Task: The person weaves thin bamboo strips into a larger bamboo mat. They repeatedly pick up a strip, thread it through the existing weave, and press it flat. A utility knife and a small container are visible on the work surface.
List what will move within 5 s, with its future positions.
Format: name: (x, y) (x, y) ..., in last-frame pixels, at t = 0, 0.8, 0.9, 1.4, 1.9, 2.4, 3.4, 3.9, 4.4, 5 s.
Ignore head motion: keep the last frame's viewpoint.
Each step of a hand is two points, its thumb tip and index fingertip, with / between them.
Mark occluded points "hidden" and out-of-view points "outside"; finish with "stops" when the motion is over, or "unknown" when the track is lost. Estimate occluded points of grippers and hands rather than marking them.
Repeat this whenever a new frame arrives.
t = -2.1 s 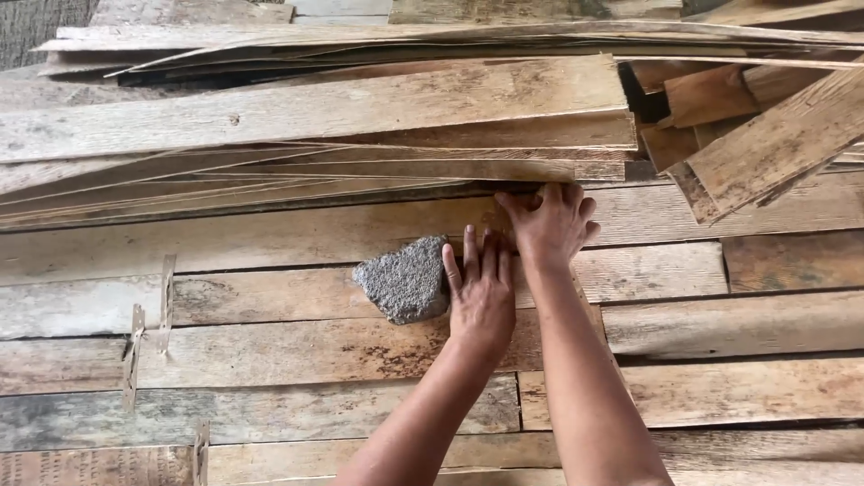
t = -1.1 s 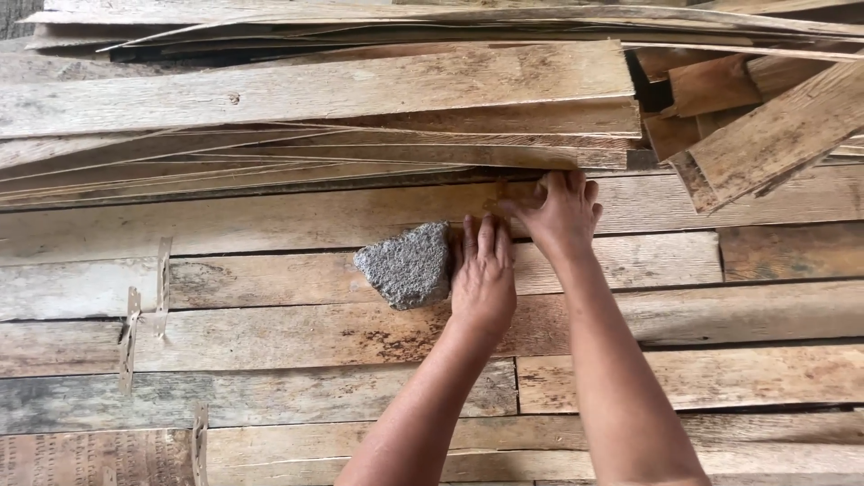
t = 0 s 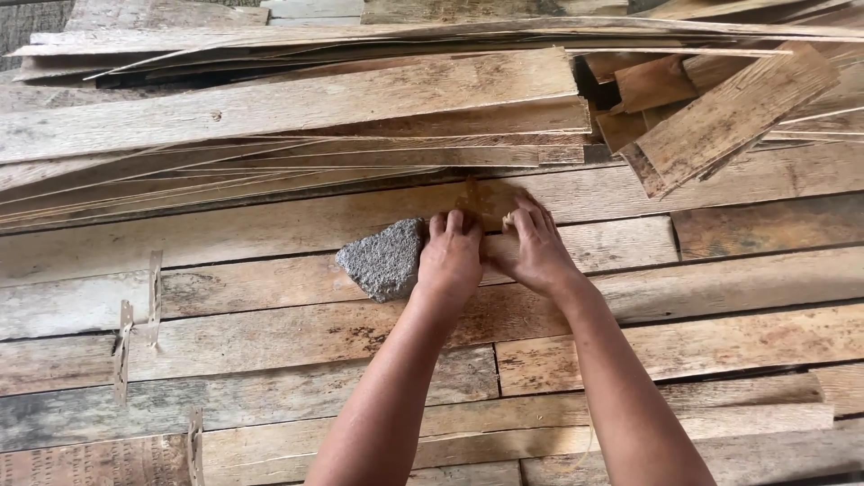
perforated brown paper tape strip: (510, 221) outside outside outside outside outside outside outside (598, 385) (604, 390)
left hand: (470, 259)/(478, 233) outside outside outside outside outside outside (550, 437)/(560, 405) (557, 318)/(551, 257) (549, 311)/(588, 266)
right hand: (492, 266)/(509, 237) outside outside outside/(521, 482) outside outside outside (738, 471)/(732, 460) (585, 307)/(584, 316) (587, 314)/(587, 326)

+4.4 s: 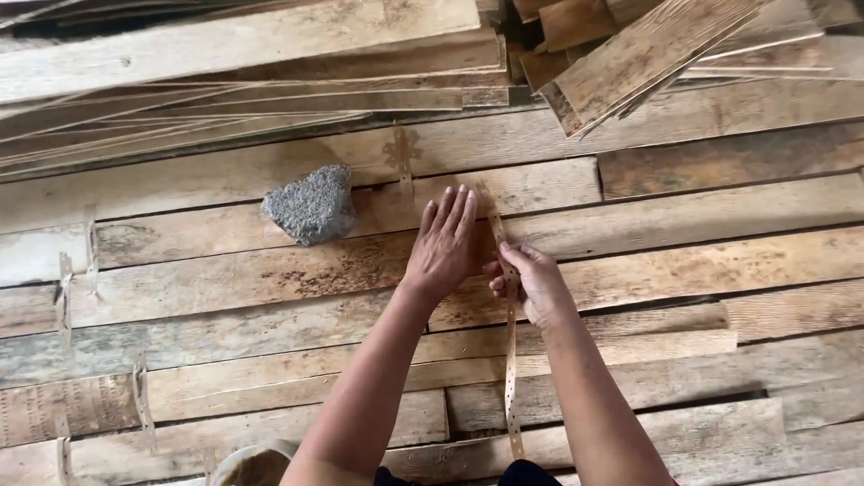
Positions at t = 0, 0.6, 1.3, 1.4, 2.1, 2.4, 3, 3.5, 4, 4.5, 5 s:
perforated brown paper tape strip: (512, 317) (515, 321) (519, 336) (518, 336) (516, 338) (517, 341) (481, 300) (596, 281) (593, 281) (612, 293) (583, 275)
left hand: (480, 258)/(472, 199) (468, 251)/(505, 206) (492, 231)/(497, 205) (498, 228)/(498, 204) (507, 254)/(497, 206) (510, 281)/(496, 207) (505, 284)/(497, 208) (504, 282)/(487, 198) (509, 288)/(488, 197) (514, 295)/(497, 205) (504, 242)/(507, 200)
right hand: (501, 245)/(501, 254) (503, 252)/(504, 264) (510, 281)/(500, 299) (510, 282)/(502, 300) (499, 284)/(495, 305) (498, 286)/(492, 305) (484, 288)/(482, 305) (503, 229)/(544, 206) (485, 214)/(541, 181) (491, 279)/(538, 236) (548, 273)/(547, 261)

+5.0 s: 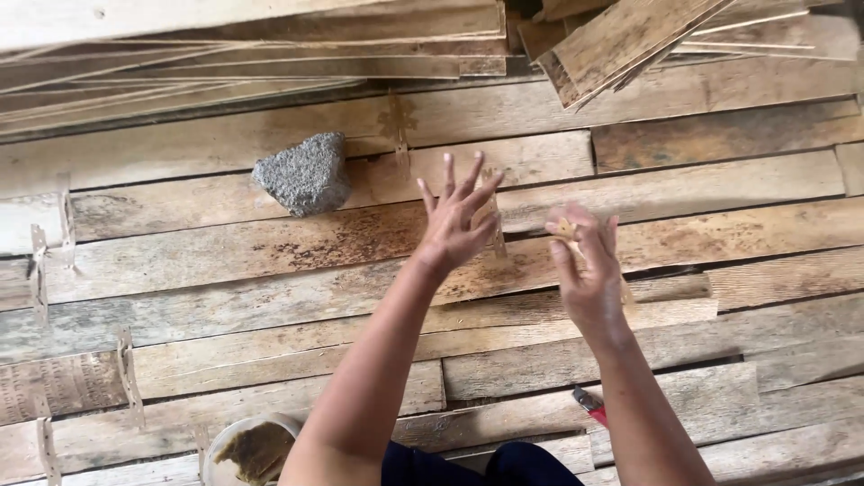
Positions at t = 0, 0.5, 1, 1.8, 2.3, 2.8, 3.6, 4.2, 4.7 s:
perforated brown paper tape strip: (581, 243) (466, 402) (441, 356) (328, 418) outside outside outside (423, 317) (424, 319)
left hand: (502, 213)/(505, 171) (556, 333)/(548, 328) (425, 278)/(424, 271) (215, 400)/(197, 385) (198, 485)/(174, 484) outside outside (412, 240)/(407, 235) (409, 236)/(392, 200)
right hand: (546, 242)/(546, 230) (509, 364)/(508, 317) (441, 364)/(436, 363) (429, 447)/(422, 425) outside outside/(236, 465) outside (420, 336)/(414, 347) (419, 328)/(415, 343)

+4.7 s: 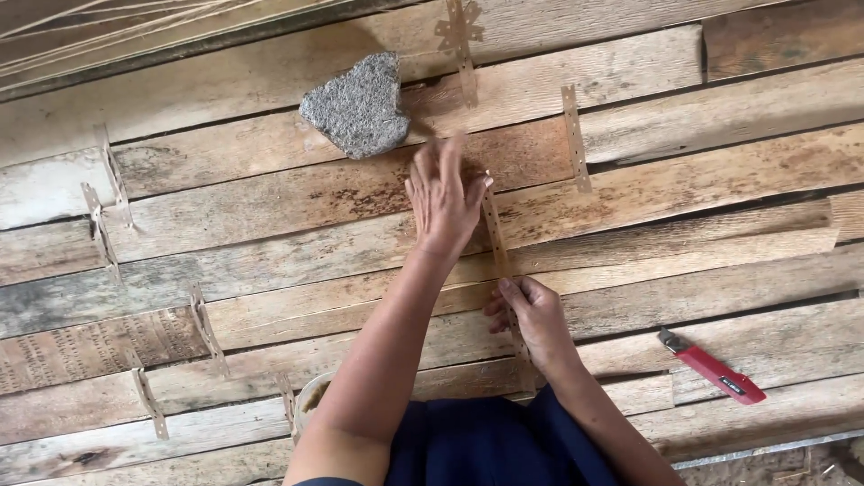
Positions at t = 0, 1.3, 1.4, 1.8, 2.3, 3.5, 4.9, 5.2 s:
perforated brown paper tape strip: (504, 270) (510, 292) (512, 290) (492, 285) (560, 210) (563, 242) (255, 460) outside
left hand: (479, 177)/(462, 136) (505, 256)/(496, 177) (508, 260)/(496, 177) (506, 273)/(493, 177) (502, 268)/(489, 177) (512, 254)/(491, 179) outside outside
right hand: (499, 279)/(493, 296) (498, 272)/(493, 293) (498, 272)/(493, 293) (481, 280)/(476, 299) (485, 216)/(537, 194) (497, 290)/(547, 256) (312, 470)/(327, 422) outside

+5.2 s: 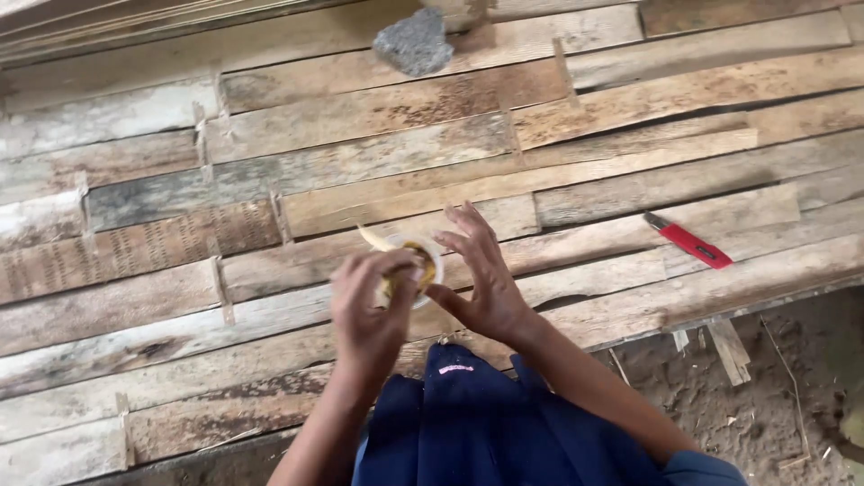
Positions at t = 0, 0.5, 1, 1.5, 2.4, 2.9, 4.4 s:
perforated brown paper tape strip: (378, 242) (549, 219) (540, 200) (549, 198) stops
left hand: (416, 271)/(413, 260) (537, 206)/(538, 198) (530, 189)/(534, 181) (539, 171)/(542, 165) (531, 171)/(530, 141) (545, 198)/(550, 173) (544, 240)/(530, 173)
right hand: (419, 291)/(432, 231) (539, 248)/(544, 237) (537, 222)/(542, 217) (550, 228)/(543, 234) (540, 231)/(540, 242) (545, 230)/(541, 240) (532, 189)/(557, 175)

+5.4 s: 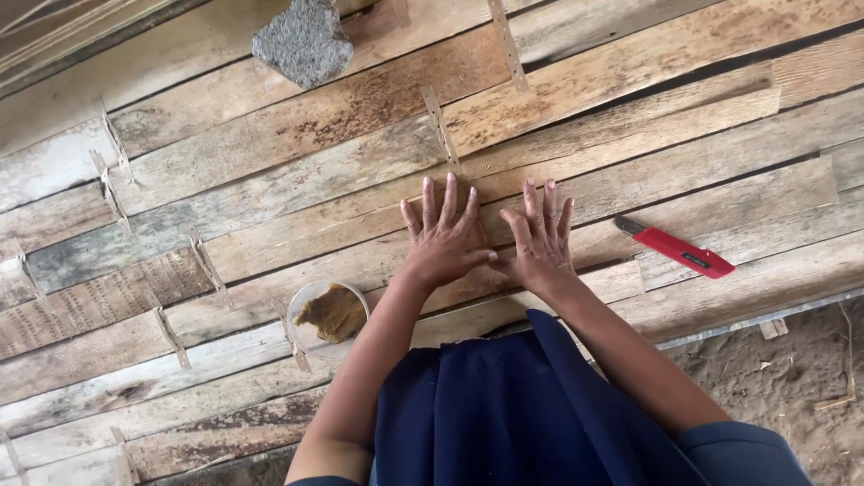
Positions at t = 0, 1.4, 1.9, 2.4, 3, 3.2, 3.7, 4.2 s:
perforated brown paper tape strip: (483, 243) (454, 254) (454, 254) hidden hidden hidden hidden hidden
left hand: (503, 260)/(476, 192) outside/(231, 471) outside outside outside outside outside outside
right hand: (476, 257)/(503, 215) (360, 422)/(353, 395) outside outside outside outside outside outside

